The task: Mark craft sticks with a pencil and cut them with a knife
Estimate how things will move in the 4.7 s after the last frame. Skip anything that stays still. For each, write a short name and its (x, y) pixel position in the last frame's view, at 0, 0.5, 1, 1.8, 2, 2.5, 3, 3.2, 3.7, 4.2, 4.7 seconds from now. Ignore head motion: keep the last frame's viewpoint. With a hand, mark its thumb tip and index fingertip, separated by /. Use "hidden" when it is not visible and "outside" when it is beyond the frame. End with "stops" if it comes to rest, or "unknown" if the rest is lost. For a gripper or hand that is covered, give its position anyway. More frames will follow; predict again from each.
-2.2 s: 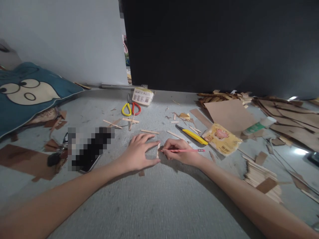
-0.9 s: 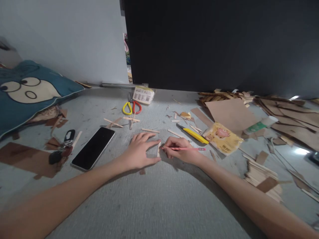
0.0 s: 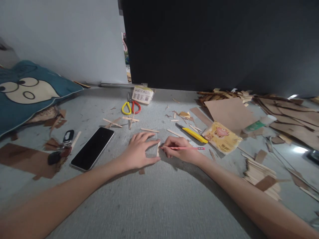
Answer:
pink pencil: (182, 148) (183, 148) (183, 148) (187, 144) (186, 145) (183, 150) (179, 160) (179, 159) stops
left hand: (159, 159)/(160, 142) (160, 159)/(161, 142) (159, 159)/(161, 142) (155, 161)/(161, 142) (155, 159)/(158, 139) (154, 154)/(158, 134) stops
right hand: (162, 149)/(166, 151) (162, 150)/(167, 152) (162, 150)/(167, 152) (166, 141)/(170, 145) (166, 141)/(170, 145) (166, 146)/(165, 146) (166, 154)/(161, 153) stops

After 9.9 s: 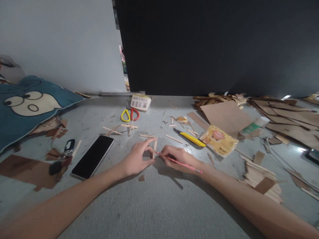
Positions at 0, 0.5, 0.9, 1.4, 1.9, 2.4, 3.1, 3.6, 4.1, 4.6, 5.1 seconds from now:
pink pencil: (178, 163) (178, 162) (177, 161) (176, 159) (171, 159) (171, 157) (172, 156) (171, 155) (170, 156) stops
short wooden craft stick: (155, 149) (155, 150) (154, 149) (151, 145) (150, 144) (150, 142) (153, 140) (153, 140) (151, 138) stops
left hand: (154, 160)/(158, 141) (154, 160)/(157, 141) (153, 160)/(157, 141) (155, 156)/(153, 136) (152, 153)/(151, 134) (153, 152)/(152, 133) (152, 148)/(152, 133) (151, 147)/(152, 134) (150, 146)/(151, 144) stops
right hand: (165, 159)/(162, 159) (164, 158)/(161, 158) (165, 156)/(161, 152) (167, 154)/(158, 149) (164, 157)/(159, 155) (167, 157)/(157, 153) (168, 157)/(158, 149) (168, 156)/(157, 150) (167, 158)/(156, 152) stops

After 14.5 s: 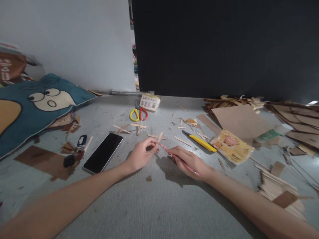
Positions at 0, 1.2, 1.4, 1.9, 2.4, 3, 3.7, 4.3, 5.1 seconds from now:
pink pencil: (178, 159) (178, 159) (178, 159) (178, 159) (185, 155) (188, 163) (188, 163) (188, 163) (187, 145)
short wooden craft stick: (159, 139) (159, 139) (160, 139) (159, 139) (164, 152) (163, 155) (163, 154) (163, 153) (160, 153)
left hand: (159, 147)/(159, 147) (159, 147)/(160, 147) (159, 146)/(160, 147) (160, 147)/(160, 147) (160, 150)/(163, 152) (160, 153)/(157, 157) (160, 152)/(158, 157) (161, 151)/(159, 156) (161, 156)/(153, 167)
right hand: (176, 157)/(165, 153) (176, 158)/(166, 153) (175, 158)/(165, 152) (176, 158)/(165, 152) (178, 153)/(172, 147) (173, 159)/(170, 161) (172, 159)/(170, 161) (172, 158)/(170, 159) (179, 150)/(174, 147)

